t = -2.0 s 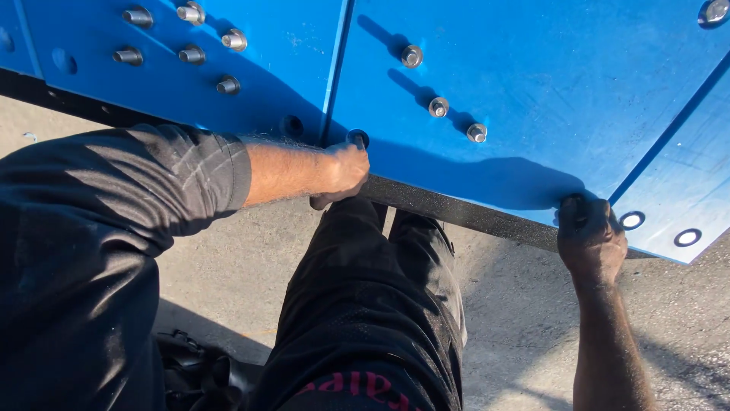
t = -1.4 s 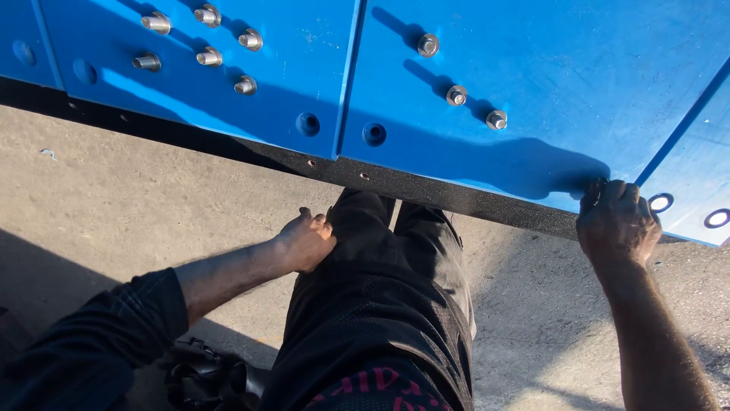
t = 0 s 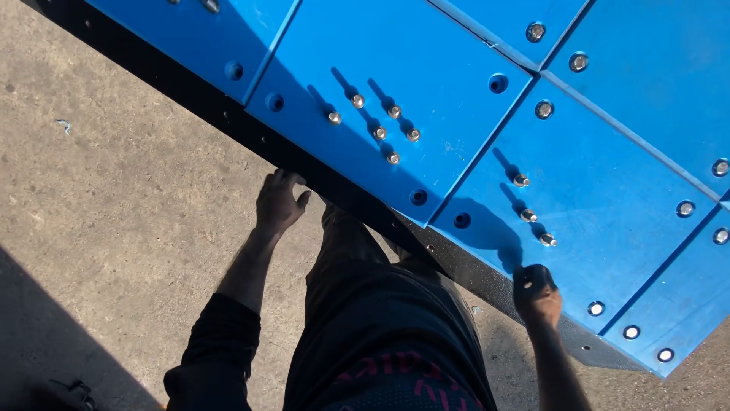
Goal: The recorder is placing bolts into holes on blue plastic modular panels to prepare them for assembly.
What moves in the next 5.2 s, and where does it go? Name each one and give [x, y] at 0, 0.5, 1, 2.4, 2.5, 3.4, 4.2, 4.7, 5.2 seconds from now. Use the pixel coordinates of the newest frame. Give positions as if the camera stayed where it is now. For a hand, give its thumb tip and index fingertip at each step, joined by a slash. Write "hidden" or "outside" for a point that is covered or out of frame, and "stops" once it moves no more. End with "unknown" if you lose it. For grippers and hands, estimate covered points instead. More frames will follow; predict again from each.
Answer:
steel bolt with washer: [412, 134] [412, 134] [412, 134] [412, 134] [412, 134] [412, 134] [416, 127] [507, 78] [497, 73]
left hand: [311, 196]/[302, 182] [279, 135]/[275, 105] [278, 125]/[274, 93] [284, 126]/[275, 103] [284, 125]/[276, 100] [287, 121]/[275, 97] [291, 120]/[276, 95] [288, 166]/[273, 148] [267, 210]/[262, 211]
right hand: [517, 270]/[524, 275] [405, 223]/[424, 198] [404, 221]/[419, 189] [407, 215]/[418, 189] [405, 213]/[417, 188] [419, 209]/[425, 187] [415, 139]/[423, 120] [508, 92]/[507, 69] [503, 81]/[495, 68]

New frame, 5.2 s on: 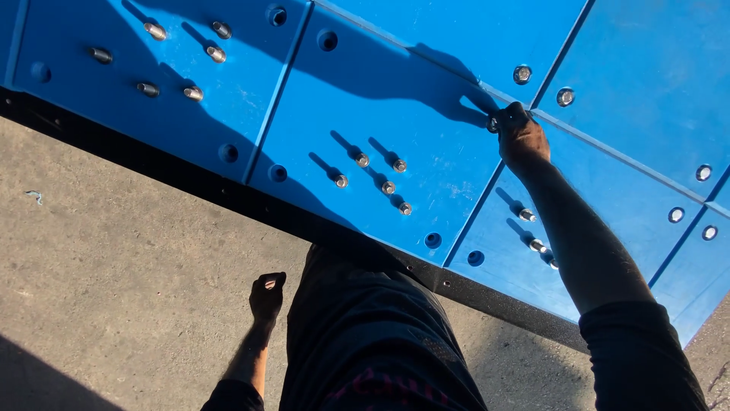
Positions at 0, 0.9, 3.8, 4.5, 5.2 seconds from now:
steel bolt with washer: [495, 122] hidden [479, 108] stops
steel bolt with washer: [362, 160] [362, 160] [362, 160] [362, 160] [345, 47]
steel bolt with washer: [340, 180] [340, 180] [340, 180] [340, 180] [282, 181]
left hand: [284, 274]/[278, 274] [283, 291]/[281, 290] [283, 281]/[281, 280] [328, 193]/[314, 178] [284, 187]/[279, 180]
right hand: [502, 130]/[493, 117] [489, 118]/[506, 117] [492, 116]/[500, 111] [379, 155]/[381, 137] [341, 58]/[335, 40]

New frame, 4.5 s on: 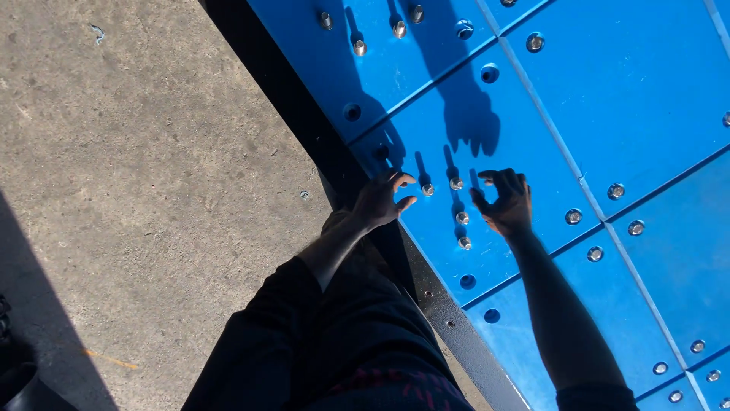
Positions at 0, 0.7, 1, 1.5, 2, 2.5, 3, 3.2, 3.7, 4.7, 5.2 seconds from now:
steel bolt with washer: [457, 183] [499, 91] [489, 68] [486, 74] [486, 76] [486, 78] hidden hidden hidden [484, 67] [484, 67]
steel bolt with washer: [429, 188] [389, 168] [360, 141] [360, 135] [358, 134] [354, 129] [351, 126] [352, 124] [350, 124] [336, 107] [337, 135]
left hand: [414, 198]/[411, 179] [391, 173]/[388, 164] [364, 145]/[362, 135] [363, 137]/[361, 128] [362, 137]/[359, 127] [359, 133]/[355, 122] [355, 128]/[352, 119] [356, 127]/[352, 117] [353, 125]/[349, 116] [339, 106]/[334, 101] unknown
right hand: [473, 191]/[484, 179] [491, 98]/[497, 82] [485, 76]/[491, 50] [487, 77]/[489, 71] [483, 79]/[496, 77] [483, 85]/[502, 84] [489, 85]/[507, 95] [484, 82]/[504, 83] [484, 87]/[504, 96] outside [461, 27]/[470, 2]

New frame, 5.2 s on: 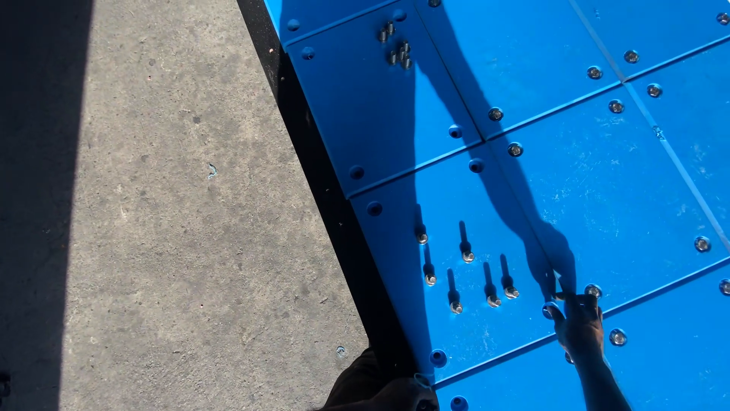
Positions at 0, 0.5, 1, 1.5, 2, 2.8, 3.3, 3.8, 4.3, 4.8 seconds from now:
steel bolt with washer: [429, 395] outside outside outside outside [463, 405] hidden hidden hidden [465, 395]
thin blue plastic shaving: [550, 311] [447, 355] hidden hidden hidden hidden hidden hidden hidden hidden
right hand: [550, 309]/[560, 292] [456, 359]/[452, 346] outside outside outside/[464, 407] [462, 409]/[466, 403] [456, 406]/[471, 398] [457, 405]/[472, 401] [460, 404]/[474, 397] outside

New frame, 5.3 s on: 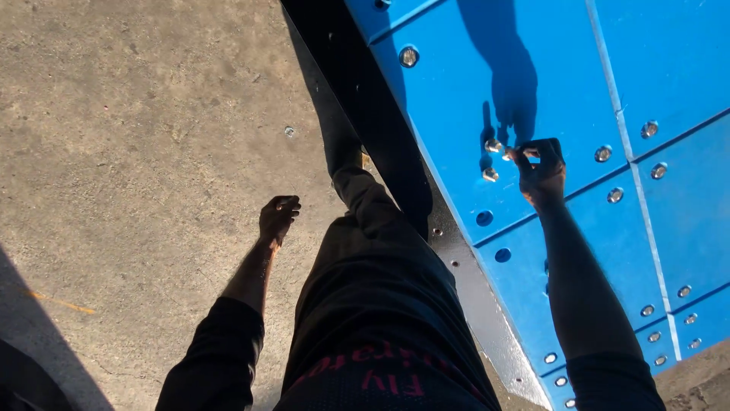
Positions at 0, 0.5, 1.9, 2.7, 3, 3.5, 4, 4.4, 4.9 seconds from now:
steel bolt with washer: [511, 154] [497, 229] hidden hidden hidden hidden hidden hidden hidden
left hand: [296, 199]/[296, 197] [318, 249]/[317, 249] [322, 261]/[322, 261] [316, 265]/[316, 264] [314, 266]/[315, 266] [316, 259]/[316, 259] [319, 254]/[319, 253] [321, 250]/[321, 250] [318, 243]/[319, 244]
right hand: [511, 150]/[517, 143] [490, 232]/[498, 218] [480, 220]/[493, 222] [471, 232]/[484, 216] [481, 227]/[495, 219] [475, 233]/[489, 217] [480, 228]/[494, 221] [475, 221]/[489, 217] [478, 222]/[492, 215]

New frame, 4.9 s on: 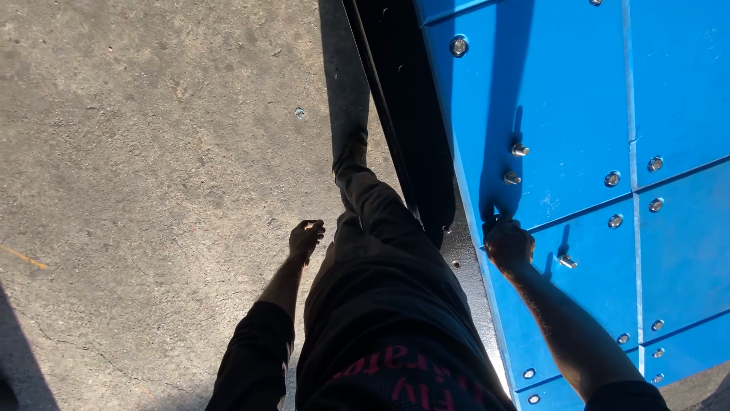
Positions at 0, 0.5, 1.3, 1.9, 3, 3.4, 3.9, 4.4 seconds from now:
left hand: [321, 220]/[320, 222] [297, 183]/[297, 187] outside outside outside outside outside outside
right hand: [489, 220]/[503, 216] [453, 38]/[468, 27] outside outside outside [410, 2]/outside outside [433, 0]/outside

